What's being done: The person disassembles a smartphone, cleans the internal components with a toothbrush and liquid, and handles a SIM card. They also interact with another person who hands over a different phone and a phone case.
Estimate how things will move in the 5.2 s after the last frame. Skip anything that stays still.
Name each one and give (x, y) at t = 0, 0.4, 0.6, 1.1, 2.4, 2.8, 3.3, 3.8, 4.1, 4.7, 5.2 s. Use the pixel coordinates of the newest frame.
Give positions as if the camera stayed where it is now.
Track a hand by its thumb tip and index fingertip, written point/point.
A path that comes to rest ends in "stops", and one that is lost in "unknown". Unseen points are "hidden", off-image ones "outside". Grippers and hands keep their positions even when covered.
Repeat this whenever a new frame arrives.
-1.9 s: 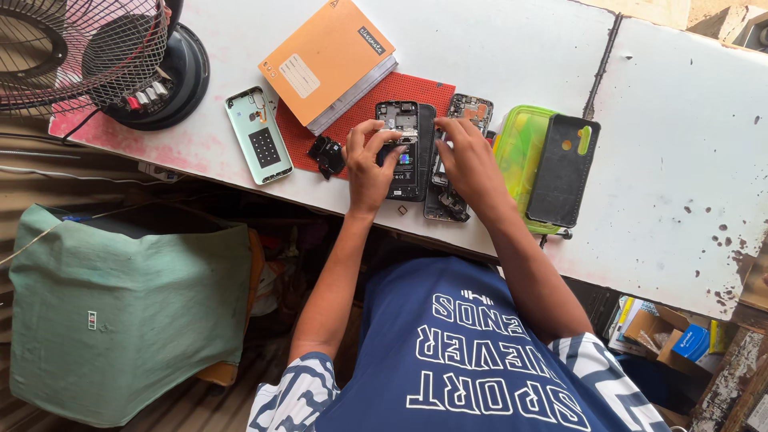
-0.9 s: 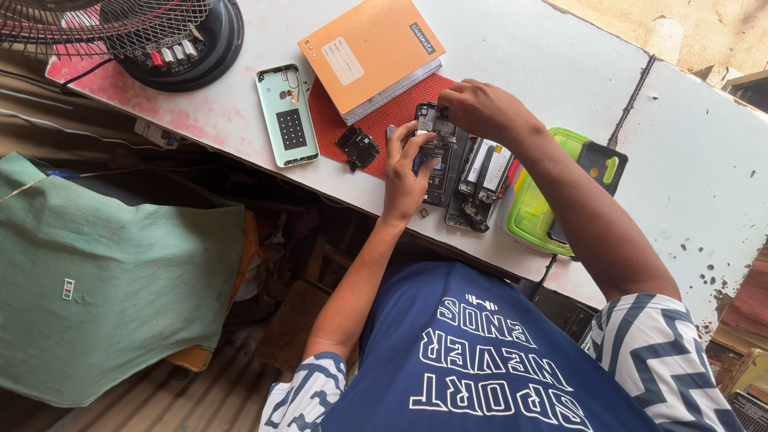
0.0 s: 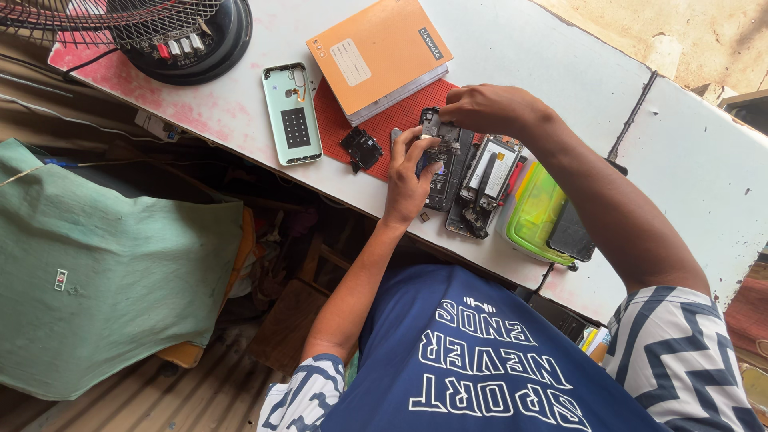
opened black smartphone with exposed board and battery: (439, 158) (439, 159) (440, 162) (435, 165) (419, 392) outside outside outside outside outside outside
black tweezers: (486, 179) (486, 179) (486, 179) (486, 179) (518, 345) (449, 395) (368, 394) (364, 399) (370, 406) stops
left hand: (443, 165)/(438, 142) (443, 166)/(438, 142) (444, 168)/(438, 143) (437, 162)/(434, 147) (428, 405)/(421, 386) outside outside outside outside outside outside
right hand: (457, 123)/(452, 119) (456, 122)/(456, 115) (461, 115)/(461, 110) (494, 137)/(492, 128) (479, 347)/(496, 330) (418, 407)/(421, 390) (356, 412)/(355, 396) (354, 418)/(351, 399) (355, 421)/(357, 407) (351, 411)/(355, 401) (353, 417)/(356, 401)

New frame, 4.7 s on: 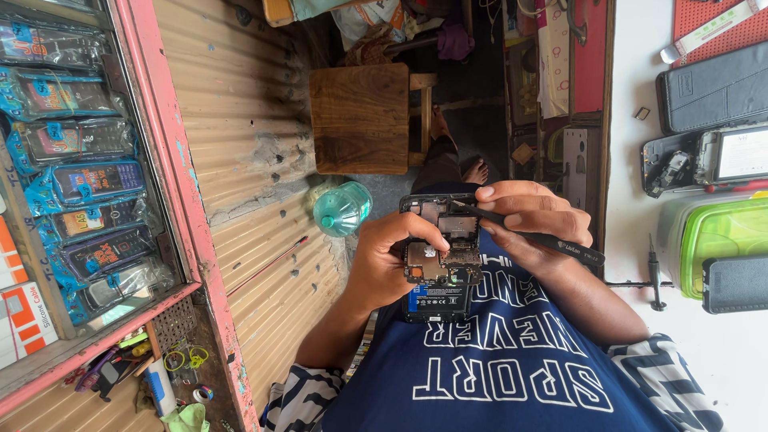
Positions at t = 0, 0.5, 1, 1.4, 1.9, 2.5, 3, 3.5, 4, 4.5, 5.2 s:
black tweezers: (528, 232) (531, 231) (528, 232) (531, 245) (546, 246) (555, 246) (561, 244) (571, 243) (573, 242) (559, 243) (550, 246)
left hand: (449, 261)/(440, 246) (452, 256)/(443, 244) (454, 257)/(443, 242) (457, 257)/(447, 240) (461, 260)/(451, 241) (468, 254)/(457, 236) (460, 264)/(451, 245) (460, 268)/(453, 251) (461, 267)/(456, 250) (460, 264)/(455, 250) (462, 272)/(453, 252)
right hand: (486, 221)/(511, 216) (490, 227)/(514, 217) (483, 221)/(511, 214) (484, 224)/(512, 224) (493, 227)/(529, 220) (500, 224)/(533, 218) (506, 229)/(538, 217) (518, 233)/(553, 219) (518, 231)/(552, 220) (509, 235)/(534, 222) (508, 234)/(536, 223)

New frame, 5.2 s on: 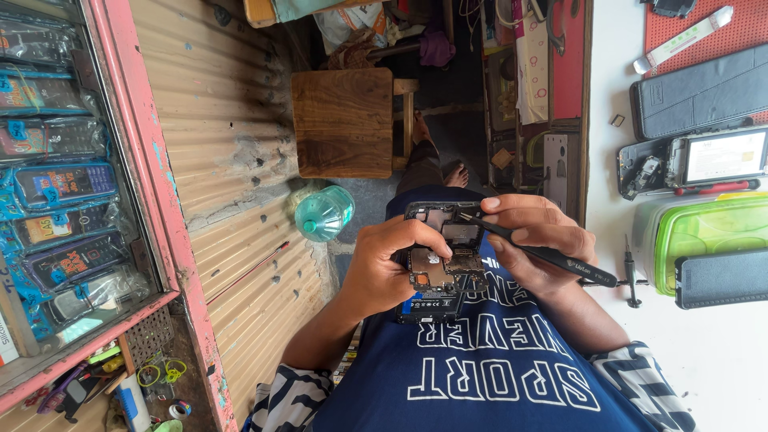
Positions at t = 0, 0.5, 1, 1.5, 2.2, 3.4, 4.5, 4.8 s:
opened black smartphone with exposed board and battery: (440, 260) (447, 268) (458, 280) (501, 196) (591, 318) (508, 358) outside outside
black tweezers: (540, 251) (676, 212) (718, 190) (748, 212) outside stops
left hand: (451, 272)/(443, 252) outside (466, 314)/(434, 305) (505, 226)/(505, 190) (593, 319)/(622, 323) (523, 363)/(541, 372) outside outside
right hand: (498, 237)/(527, 228) (624, 196)/(696, 182) (650, 185)/(756, 164) (730, 219)/outside (586, 396)/(604, 400) outside outside outside

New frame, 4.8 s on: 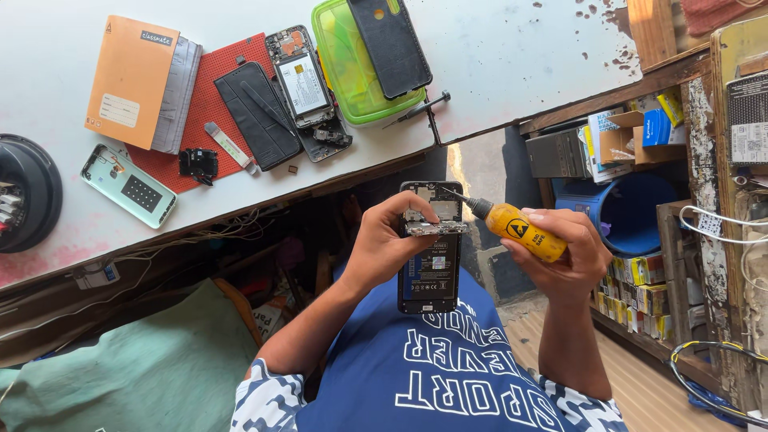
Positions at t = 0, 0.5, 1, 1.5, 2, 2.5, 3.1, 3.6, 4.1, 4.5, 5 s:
opened black smartphone with exposed board and battery: (430, 247) (429, 247) (428, 247) (430, 245) (430, 247) (433, 248) (436, 249) (435, 249) (436, 248) (431, 246) (370, 262)
yellow squeeze bottle with needle tip: (520, 230) (518, 227) (526, 228) (545, 225) (556, 225) (555, 227) (555, 229) (560, 231) (568, 238) (562, 236) (480, 85)
left hand: (438, 237)/(433, 223) (436, 236)/(432, 223) (436, 236)/(431, 223) (439, 241)/(435, 224) (440, 244)/(436, 227) (442, 245)/(438, 228) (445, 246)/(443, 230) (444, 247)/(442, 231) (446, 246)/(443, 228) (439, 243)/(437, 226) (378, 251)/(370, 239)
right hand: (503, 236)/(539, 217) (503, 236)/(537, 217) (503, 240)/(537, 221) (517, 242)/(552, 220) (523, 243)/(559, 221) (520, 246)/(556, 224) (518, 246)/(554, 226) (523, 246)/(561, 226) (522, 251)/(560, 235) (536, 253)/(576, 236) (479, 94)/(505, 74)

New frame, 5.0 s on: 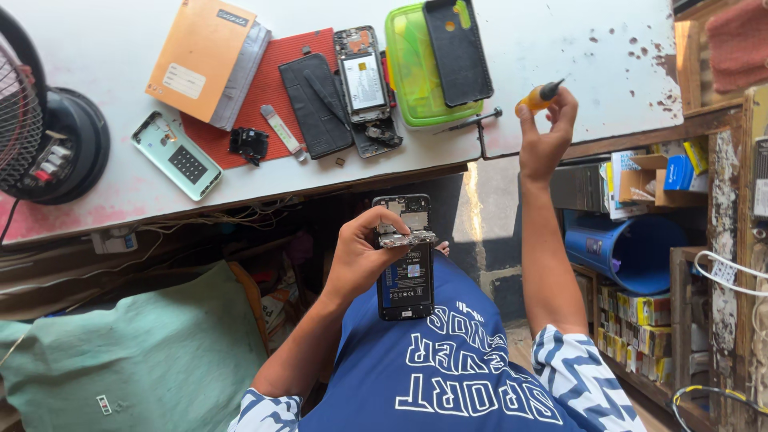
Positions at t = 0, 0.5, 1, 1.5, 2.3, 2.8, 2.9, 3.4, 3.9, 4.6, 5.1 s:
opened black smartphone with exposed board and battery: (403, 257) (371, 253) (423, 247) (404, 213) (434, 245) (405, 266) (389, 261) (397, 279) (405, 278) hidden hidden
yellow squeeze bottle with needle tip: (540, 98) (371, 159) stops
green and purple toothbrush: hidden hidden hidden hidden hidden outside hidden hidden hidden (419, 321) (398, 330)
left hand: (412, 248)/(406, 235) (378, 242)/(371, 231) (422, 243)/(430, 228) (419, 196)/(422, 182) (445, 233)/(452, 224) (418, 255)/(425, 244) (402, 247)/(407, 235) (401, 271)/(406, 260) (405, 276)/(405, 267) (387, 289)/(390, 282) (382, 276)/(387, 272)
right hand: (521, 110)/(549, 93) (529, 165)/(559, 151) (540, 252)/(550, 250) outside outside (483, 357)/(502, 354) (489, 344)/(504, 341) (457, 358)/(459, 353) (442, 338)/(442, 333) (419, 320)/(420, 326) (401, 328)/(397, 332)

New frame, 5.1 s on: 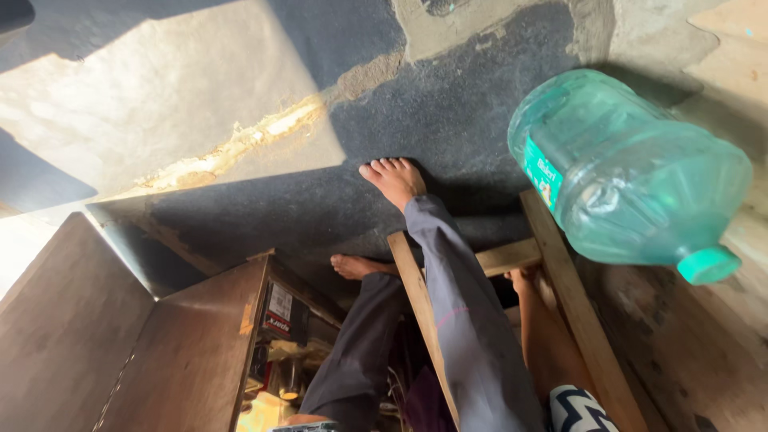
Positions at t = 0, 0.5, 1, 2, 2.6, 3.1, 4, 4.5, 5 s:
green and purple toothbrush: (505, 276) (520, 366) hidden hidden hidden hidden hidden hidden hidden
left hand: outside/(339, 421) outside unknown
right hand: (504, 247)/(511, 254) (514, 385)/(514, 392) unknown

